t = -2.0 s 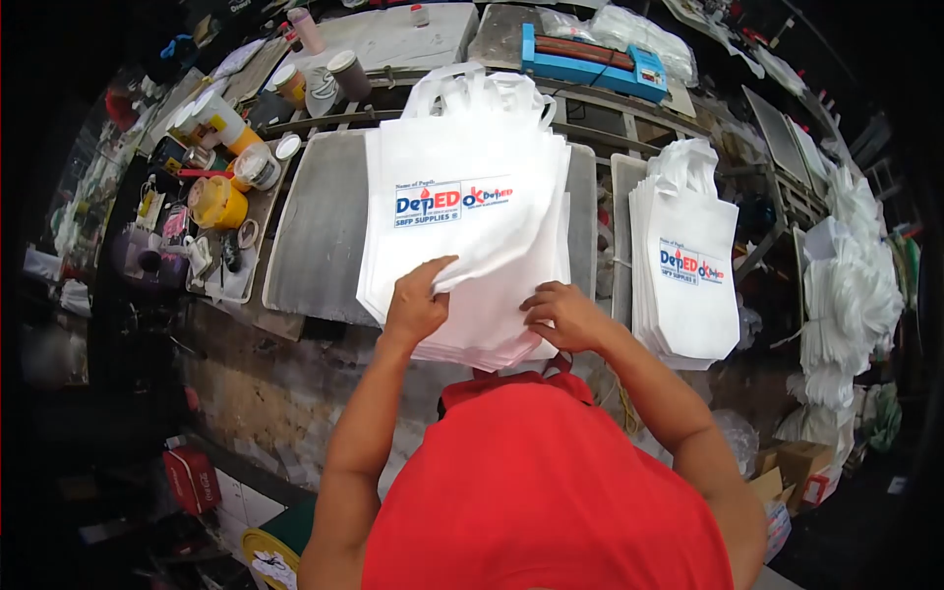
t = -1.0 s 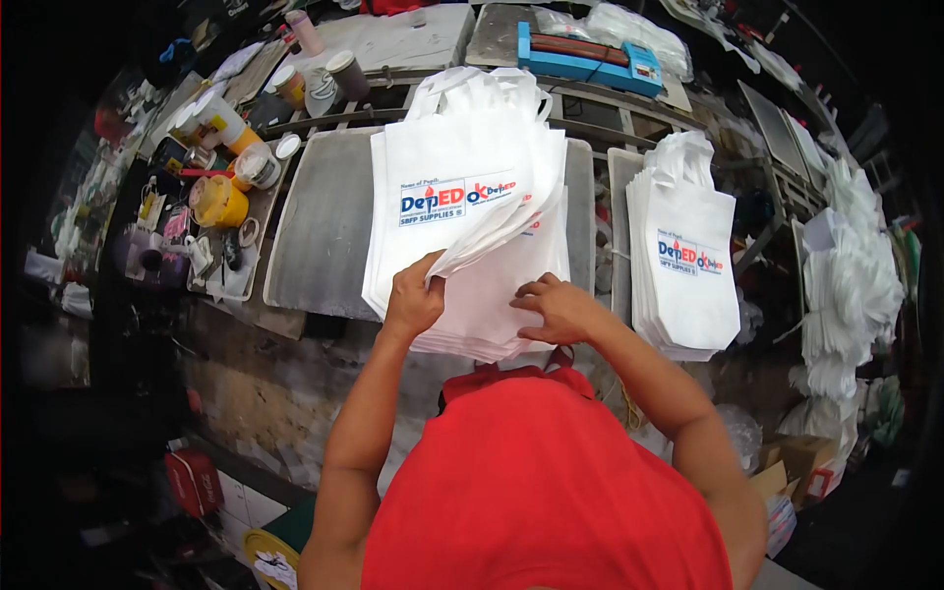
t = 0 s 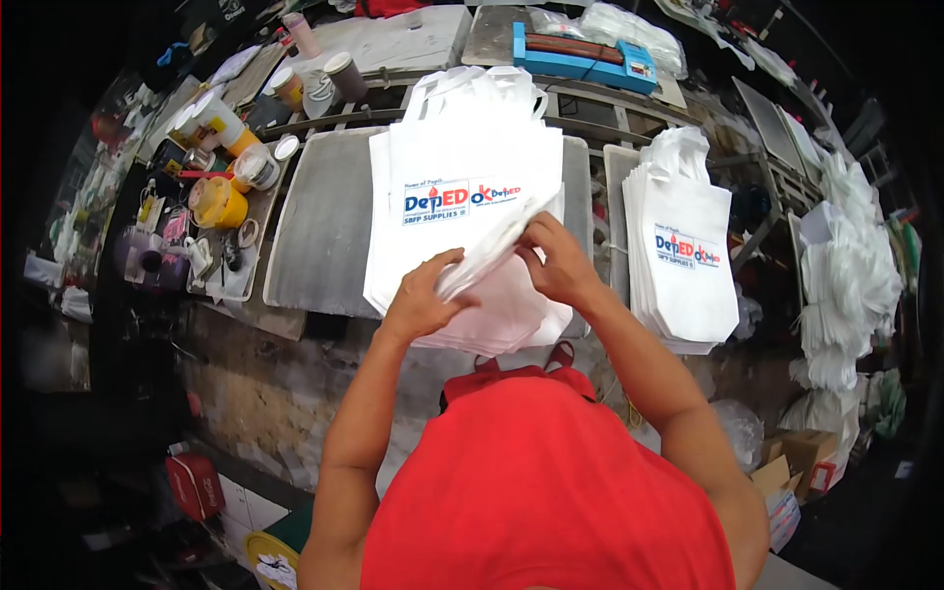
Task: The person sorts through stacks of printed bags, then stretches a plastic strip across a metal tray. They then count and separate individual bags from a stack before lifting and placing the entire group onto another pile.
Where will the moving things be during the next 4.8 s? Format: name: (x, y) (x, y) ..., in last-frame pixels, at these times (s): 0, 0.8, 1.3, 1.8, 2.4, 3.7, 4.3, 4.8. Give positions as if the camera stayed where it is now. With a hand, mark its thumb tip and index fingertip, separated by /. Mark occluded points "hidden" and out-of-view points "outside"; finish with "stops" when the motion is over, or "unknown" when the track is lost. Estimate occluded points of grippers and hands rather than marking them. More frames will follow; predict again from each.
right hand: (521, 258)/(521, 247) (525, 308)/(527, 304) (527, 262)/(524, 258) (530, 323)/(518, 300) (516, 295)/(509, 271) (526, 263)/(533, 255) (522, 283)/(523, 278) (523, 275)/(520, 269)

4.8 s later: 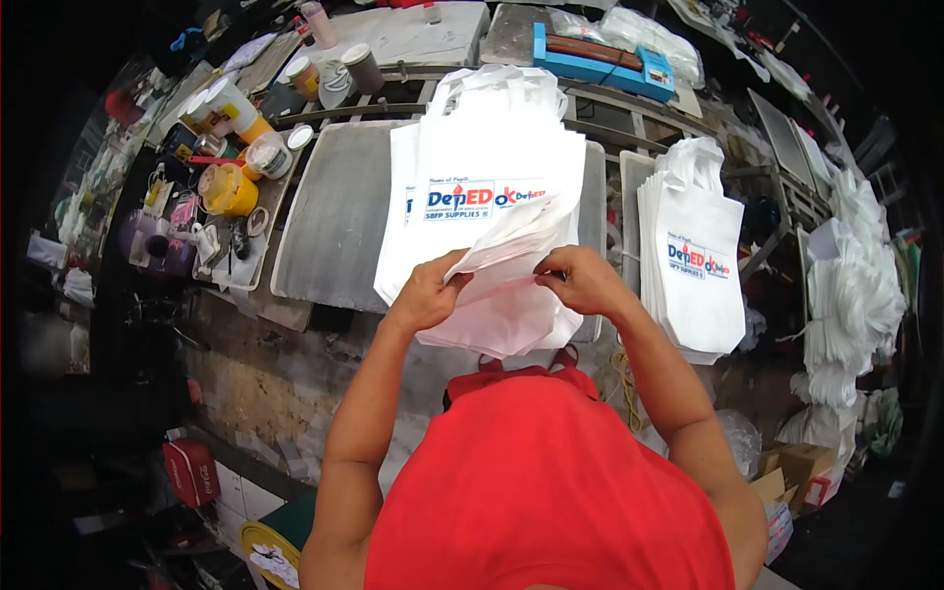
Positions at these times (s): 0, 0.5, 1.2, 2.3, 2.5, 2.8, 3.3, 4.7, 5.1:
left hand: (467, 270)/(475, 248) (468, 269)/(474, 247) (484, 299)/(481, 249) (471, 282)/(483, 245) (468, 283)/(479, 245) (468, 286)/(488, 249) (468, 284)/(487, 249) stops
right hand: (541, 279)/(538, 272) (538, 274)/(541, 270) (536, 254)/(538, 248) (533, 279)/(538, 262) (524, 327)/(519, 304) (530, 299)/(531, 282) (535, 290)/(536, 267) (530, 294)/(528, 290) (526, 318)/(524, 292)

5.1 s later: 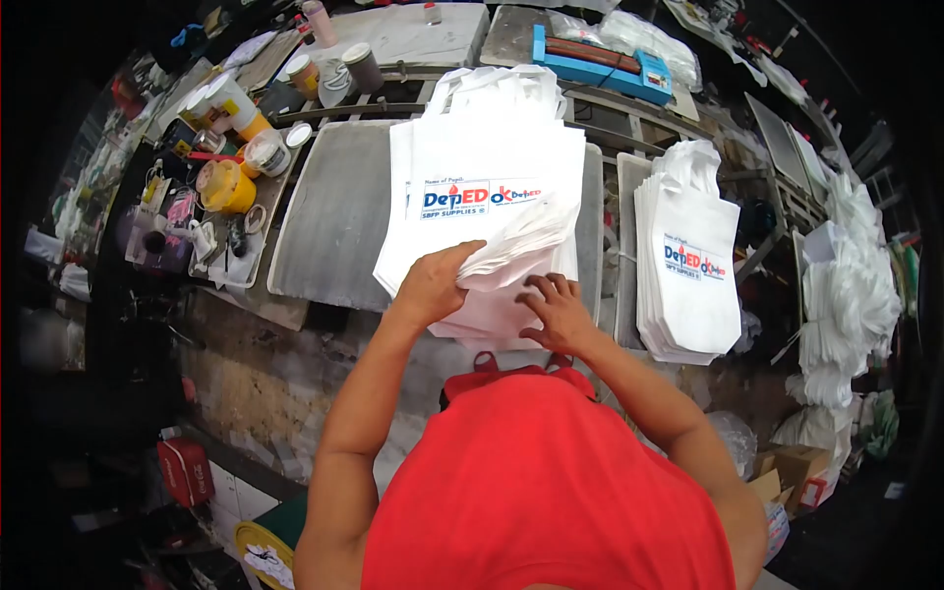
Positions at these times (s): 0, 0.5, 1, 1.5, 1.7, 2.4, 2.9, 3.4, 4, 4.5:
bunch of white printed tote bags: (485, 196) (487, 195) (489, 194) (488, 193) (487, 194) (486, 193) (489, 208) (445, 168) (498, 232) (501, 205)
left hand: (464, 275)/(482, 239) (472, 271)/(484, 241) (477, 271)/(488, 242) (471, 266)/(487, 237) (470, 268)/(488, 241) (470, 273)/(480, 243) (475, 292)/(460, 252) (382, 210)/(375, 191) (449, 230)/(446, 220) (434, 204)/(439, 186)
right hand: (524, 316)/(522, 290) (527, 267)/(525, 255) (548, 285)/(542, 282) (524, 319)/(517, 294) (522, 307)/(520, 298) (559, 248)/(549, 228) (545, 207)/(548, 196) (520, 170)/(510, 130) (555, 212)/(550, 210) (561, 187)/(565, 167)

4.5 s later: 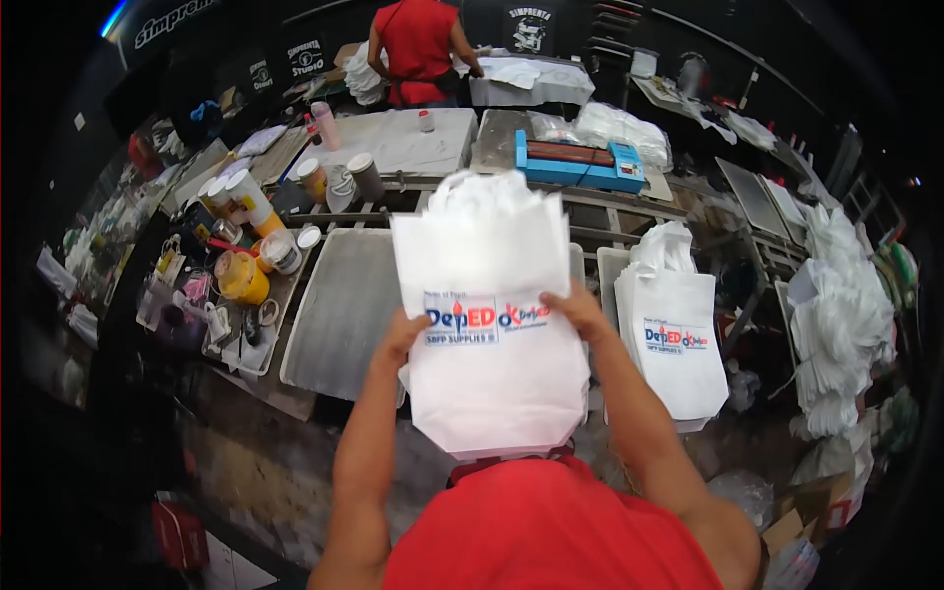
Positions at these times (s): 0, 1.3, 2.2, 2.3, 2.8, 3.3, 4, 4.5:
bunch of white printed tote bags: (490, 313) (492, 263) (882, 356) (894, 383) (668, 333) (675, 332) (681, 326) (681, 326)
left hand: (432, 314)/(436, 297) (424, 279)/(419, 257) (836, 318)/(838, 275) (858, 323)/(863, 282) (642, 317)/(623, 314) (642, 362)/(613, 347) (552, 408)/(536, 362) (485, 409)/(488, 378)
right hand: (540, 293)/(544, 274) (578, 271)/(577, 244) (822, 320)/(817, 301) (845, 333)/(841, 315) (706, 327)/(712, 319) (718, 352)/(725, 344) (718, 332)/(721, 317) (581, 390)/(578, 375)

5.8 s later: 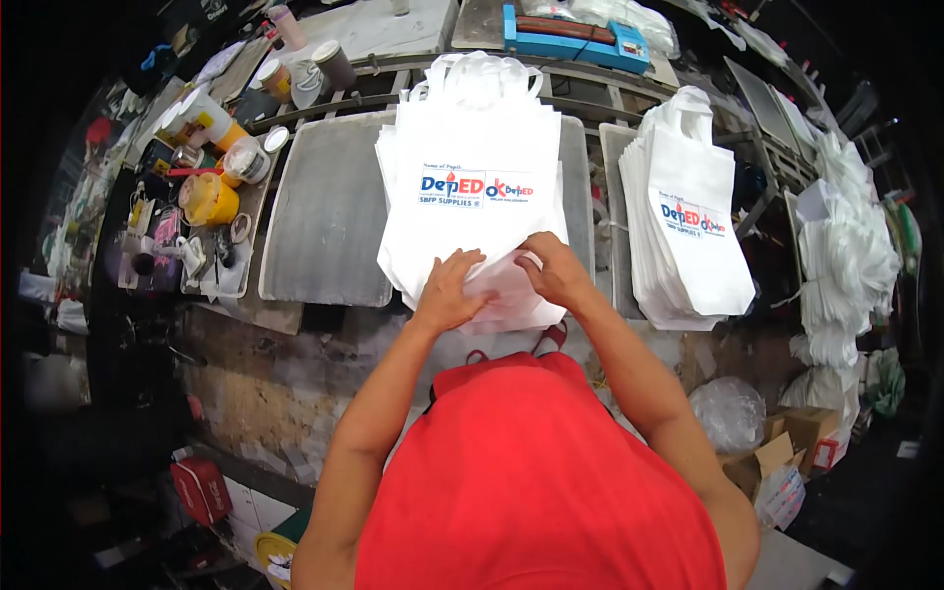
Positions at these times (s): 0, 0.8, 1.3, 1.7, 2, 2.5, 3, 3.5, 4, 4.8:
left hand: (484, 283)/(481, 261) (475, 262)/(480, 246) (470, 265)/(483, 243) (451, 236)/(457, 218) (461, 244)/(467, 225) (466, 251)/(477, 228) (461, 247)/(470, 224) (467, 250)/(478, 225) (451, 241)/(465, 215) (460, 243)/(468, 215)
right hand: (524, 258)/(519, 245) (535, 261)/(532, 243) (530, 260)/(526, 249) (532, 279)/(528, 270) (534, 249)/(533, 247) (531, 270)/(528, 244) (522, 262)/(522, 250) (519, 251)/(515, 235) (530, 261)/(523, 255) (530, 274)/(515, 249)

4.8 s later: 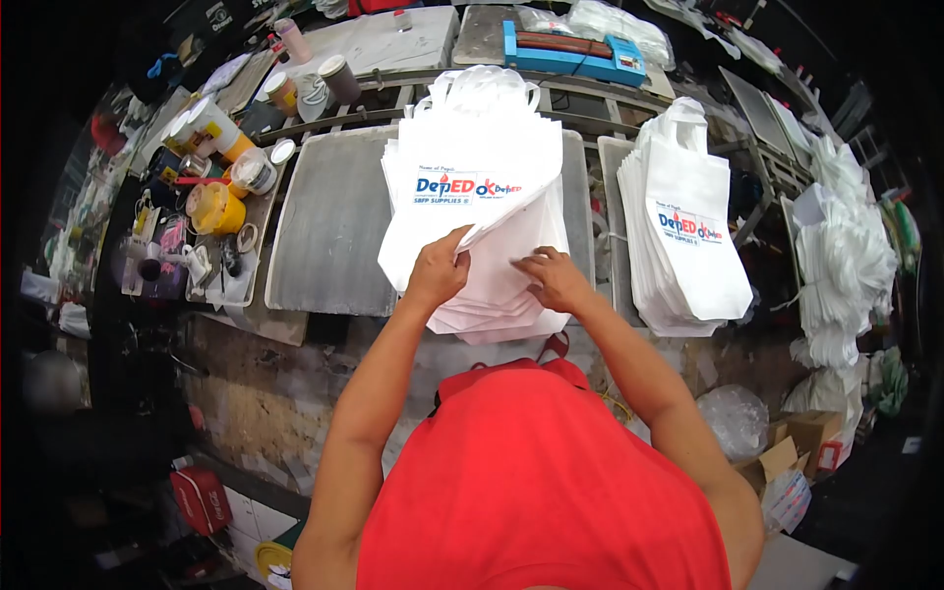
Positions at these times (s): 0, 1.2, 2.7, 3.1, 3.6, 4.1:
right hand: (531, 281)/(516, 258) (531, 260)/(528, 258) (537, 276)/(523, 263) (523, 250)/(518, 242) (525, 289)/(515, 278) (515, 265)/(516, 265)

